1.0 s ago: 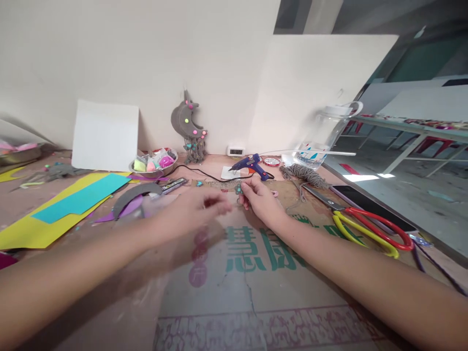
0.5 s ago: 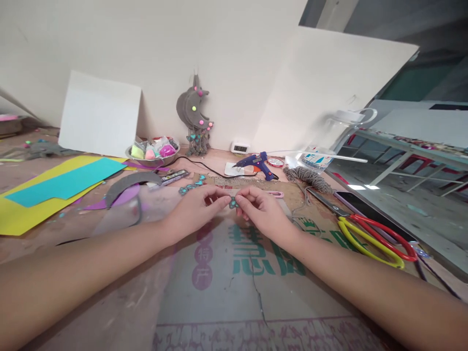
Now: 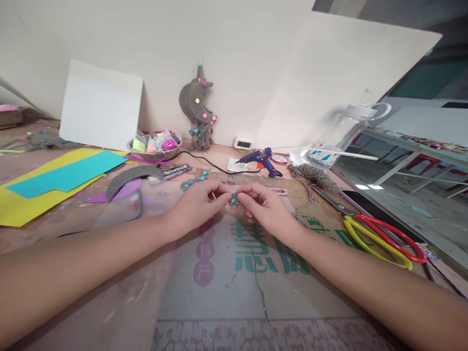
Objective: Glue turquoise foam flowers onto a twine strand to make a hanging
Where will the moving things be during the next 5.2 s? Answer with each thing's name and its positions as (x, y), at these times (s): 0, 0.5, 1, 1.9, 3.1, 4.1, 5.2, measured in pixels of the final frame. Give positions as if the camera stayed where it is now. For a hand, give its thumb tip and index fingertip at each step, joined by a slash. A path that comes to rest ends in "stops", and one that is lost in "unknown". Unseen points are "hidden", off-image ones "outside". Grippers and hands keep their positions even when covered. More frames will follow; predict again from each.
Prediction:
left hand: (230, 196)/(230, 204) (230, 189)/(230, 197) (233, 191)/(232, 199) (226, 187)/(229, 191) (224, 185)/(226, 196) (232, 194)/(228, 199) (229, 189)/(229, 196)

